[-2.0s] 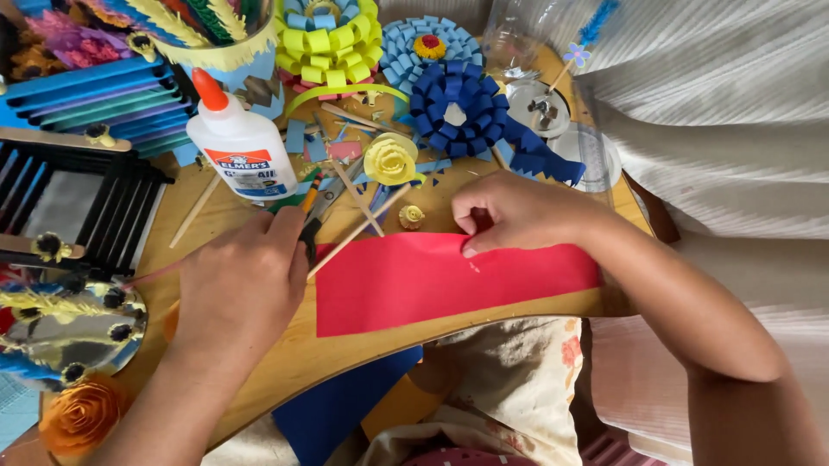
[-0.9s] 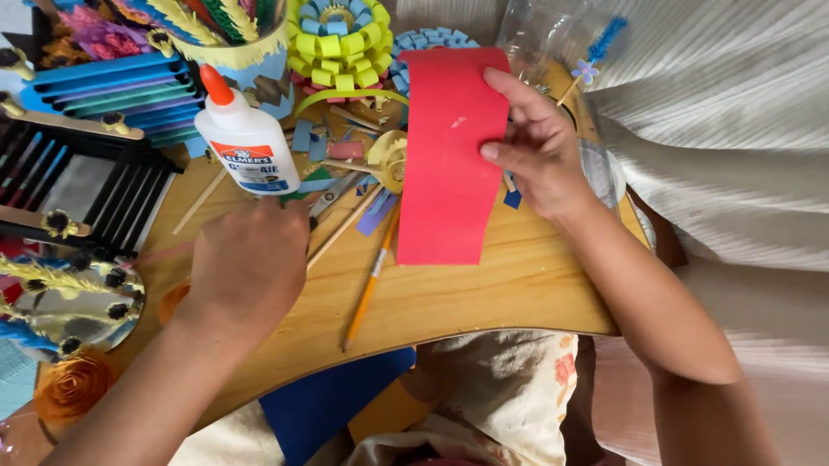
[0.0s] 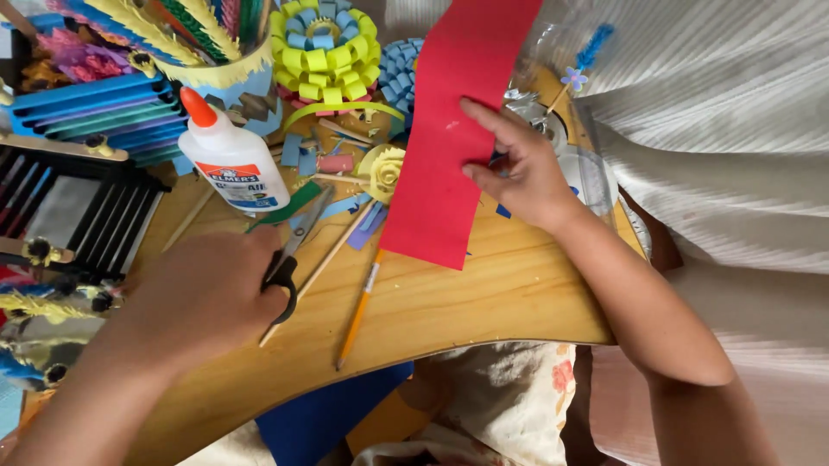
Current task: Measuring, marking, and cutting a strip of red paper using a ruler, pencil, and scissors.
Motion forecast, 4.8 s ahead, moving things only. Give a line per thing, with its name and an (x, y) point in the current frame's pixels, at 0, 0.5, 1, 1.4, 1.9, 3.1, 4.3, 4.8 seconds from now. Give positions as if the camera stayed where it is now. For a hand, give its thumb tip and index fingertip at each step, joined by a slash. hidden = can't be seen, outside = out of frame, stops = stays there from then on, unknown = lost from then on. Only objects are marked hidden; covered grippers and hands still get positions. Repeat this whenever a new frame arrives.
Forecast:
wide red paper sheet: (453, 123) (557, 84) (591, 75) (562, 94) (545, 109) (549, 107) (537, 113) (526, 119)
black-handled scissors: (290, 251) (347, 214) (382, 244) (391, 247) stops
left hand: (274, 288)/(267, 267) (359, 271)/(359, 197) (351, 310)/(381, 233) (366, 308)/(389, 232) (362, 313)/(389, 229) (356, 312)/(389, 233) (362, 304)/(389, 235) (364, 302)/(390, 236)
right hand: (467, 165)/(466, 103) (563, 118)/(653, 36) (596, 118)/(706, 34) (576, 134)/(667, 44) (558, 152)/(644, 59) (558, 152)/(645, 60) (548, 153)/(628, 57) (537, 161)/(608, 66)

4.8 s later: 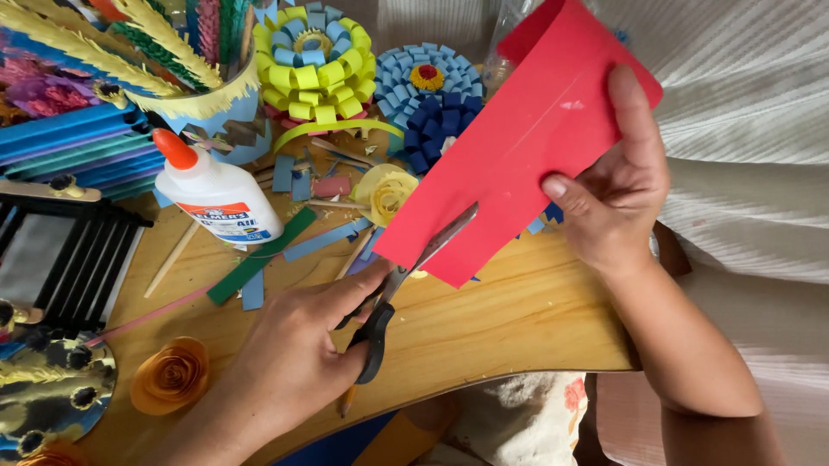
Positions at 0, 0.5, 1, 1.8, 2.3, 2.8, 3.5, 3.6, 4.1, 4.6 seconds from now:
wide red paper sheet: (538, 136) (540, 135) (543, 140) (518, 150) (518, 151) (518, 151) (509, 171) (508, 170) (507, 173) (508, 183)
black-handled scissors: (394, 278) (397, 276) (398, 277) (386, 300) (386, 300) (382, 318) (424, 272) stops
left hand: (366, 336)/(392, 265) (360, 336)/(392, 259) (361, 338)/(393, 259) (361, 340)/(363, 329) (362, 337)/(387, 314) (359, 334)/(393, 295) (360, 341)/(377, 321) (360, 342)/(387, 320) (359, 339)/(383, 325) (358, 339)/(410, 304)
right hand: (550, 182)/(628, 79) (554, 179)/(632, 76) (554, 182)/(631, 77) (527, 208)/(581, 104) (525, 210)/(582, 106) (534, 201)/(576, 116) (507, 227)/(551, 127) (506, 227)/(551, 127) (507, 229)/(552, 128) (531, 204)/(568, 137)

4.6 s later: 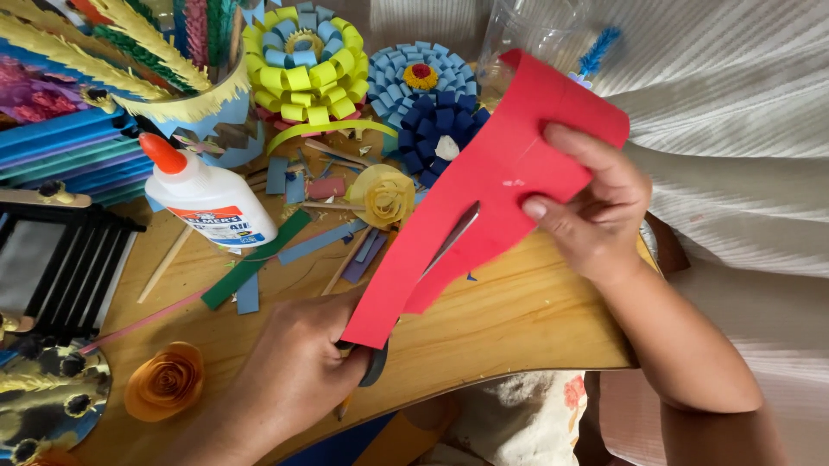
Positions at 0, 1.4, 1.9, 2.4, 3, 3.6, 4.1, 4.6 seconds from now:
wide red paper sheet: (503, 181) (484, 193) (483, 191) (486, 191) (487, 191) (485, 189) (472, 209) (473, 214)
black-handled scissors: (425, 269) (436, 255) (444, 246) (424, 267) (423, 269) (423, 265) (413, 265) (414, 268)
left hand: (354, 341)/(405, 305) (369, 341)/(417, 278) (366, 339)/(405, 270) (377, 341)/(397, 332) (368, 345)/(388, 361) (381, 352)/(372, 357) (371, 335)/(381, 342) (372, 341)/(376, 348)
right hand: (526, 202)/(562, 134) (493, 232)/(530, 137) (511, 211)/(560, 119) (490, 223)/(530, 132) (494, 224)/(537, 132) (514, 207)/(544, 139) (498, 217)/(528, 138) (500, 217)/(530, 136)

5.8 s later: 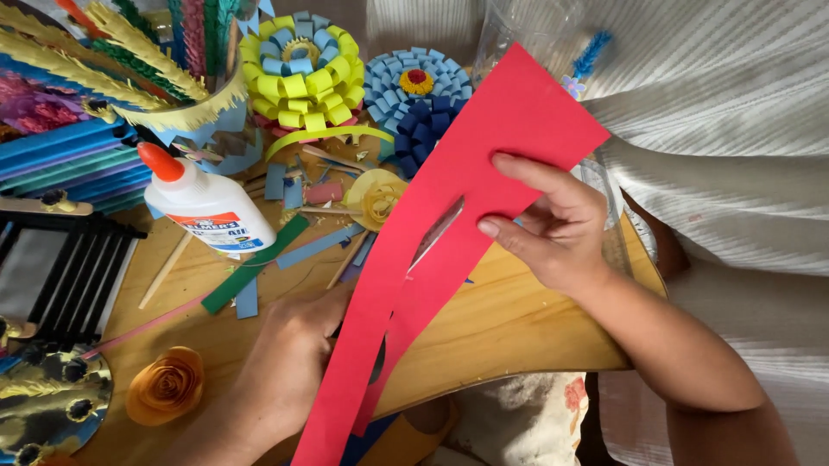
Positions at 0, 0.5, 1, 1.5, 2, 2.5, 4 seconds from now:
wide red paper sheet: (453, 239) (453, 240) (451, 243) (413, 278) (413, 293) (412, 292) (408, 308)
black-handled scissors: (413, 265) (413, 266) (412, 269) (387, 279) (383, 288) (388, 281) (398, 280)
left hand: (378, 336)/(377, 333) (373, 341)/(371, 347) (369, 341)/(385, 344) (314, 341)/(361, 316) (336, 348)/(344, 346) (334, 355)/(346, 338) (358, 389)/(377, 308)
right hand: (484, 225)/(503, 163) (483, 224)/(505, 163) (483, 224)/(505, 164) (516, 207)/(513, 161) (485, 230)/(475, 198) (488, 229)/(475, 197) (473, 240)/(460, 207)

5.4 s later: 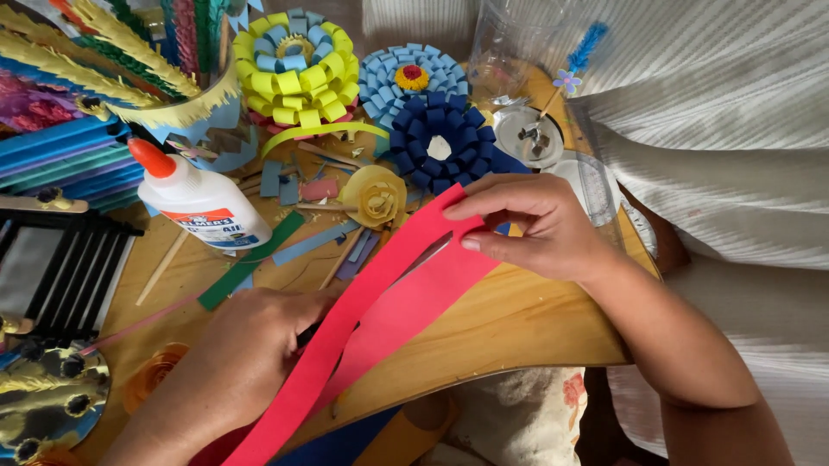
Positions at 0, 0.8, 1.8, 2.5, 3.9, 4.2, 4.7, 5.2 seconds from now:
wide red paper sheet: (398, 313) (396, 319) (395, 320) (398, 321) (429, 316) (426, 320) (432, 339) (432, 339)
narrow red paper strip: hidden hidden hidden hidden (450, 293) (449, 291) (495, 321) (492, 307)
black-handled scissors: (402, 277) (402, 281) (408, 283) (411, 284) (274, 271) (270, 270) (277, 268) (291, 250)
left hand: (334, 351)/(379, 295) (342, 352)/(375, 296) (342, 368)/(382, 292) (336, 355)/(373, 324) (255, 322)/(261, 276) (249, 318)/(239, 287) (263, 316)/(251, 296) (283, 304)/(302, 301)
right hand: (464, 239)/(451, 217) (459, 250)/(442, 223) (450, 254)/(436, 232) (446, 260)/(430, 237) (554, 200)/(531, 186) (531, 185)/(528, 176) (525, 192)/(508, 159) (477, 222)/(452, 215)

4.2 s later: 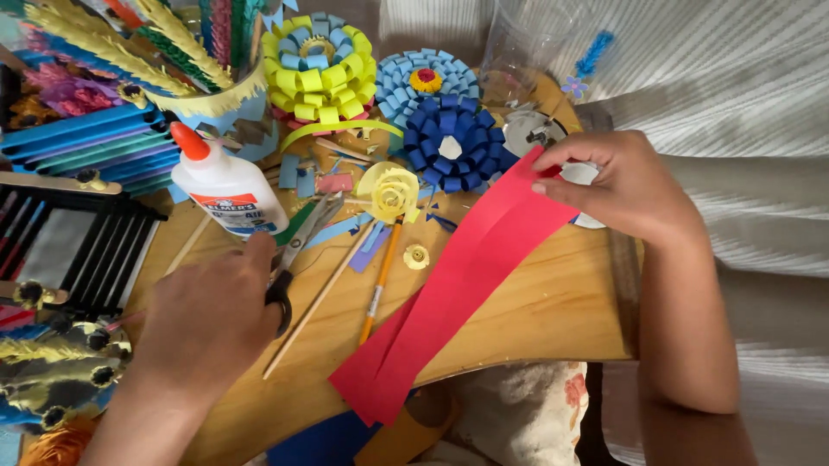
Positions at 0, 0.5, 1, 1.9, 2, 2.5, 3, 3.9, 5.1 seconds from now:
wide red paper sheet: (440, 298) (446, 315) stops
narrow red paper strip: (456, 285) (499, 315) (497, 302) (478, 282) (467, 284) (450, 273) (415, 281) (417, 287) (376, 295)
black-handled scissors: (289, 255) (295, 252) (311, 234) (296, 250) stops
orange pencil: (380, 285) (380, 285) (380, 285) (391, 235) (388, 232) (377, 258) stops
long wooden stick: (319, 299) (319, 299) (319, 299) (357, 243) (361, 236) (325, 285) stops
left hand: (263, 305)/(254, 275) (277, 304)/(265, 284) (296, 293)/(314, 291) (412, 329)/(417, 294) (389, 290)/(393, 271) (451, 333)/(445, 243) (395, 310)/(411, 269) (387, 293)/(394, 281) (332, 300)/(338, 294)
right hand: (538, 184)/(535, 176) (532, 191)/(516, 159) (484, 220)/(461, 212) (506, 162)/(517, 151) (506, 156)/(505, 126) (513, 145)/(509, 132) (507, 193)/(495, 176) (435, 292)/(419, 277) (425, 274)/(408, 276)

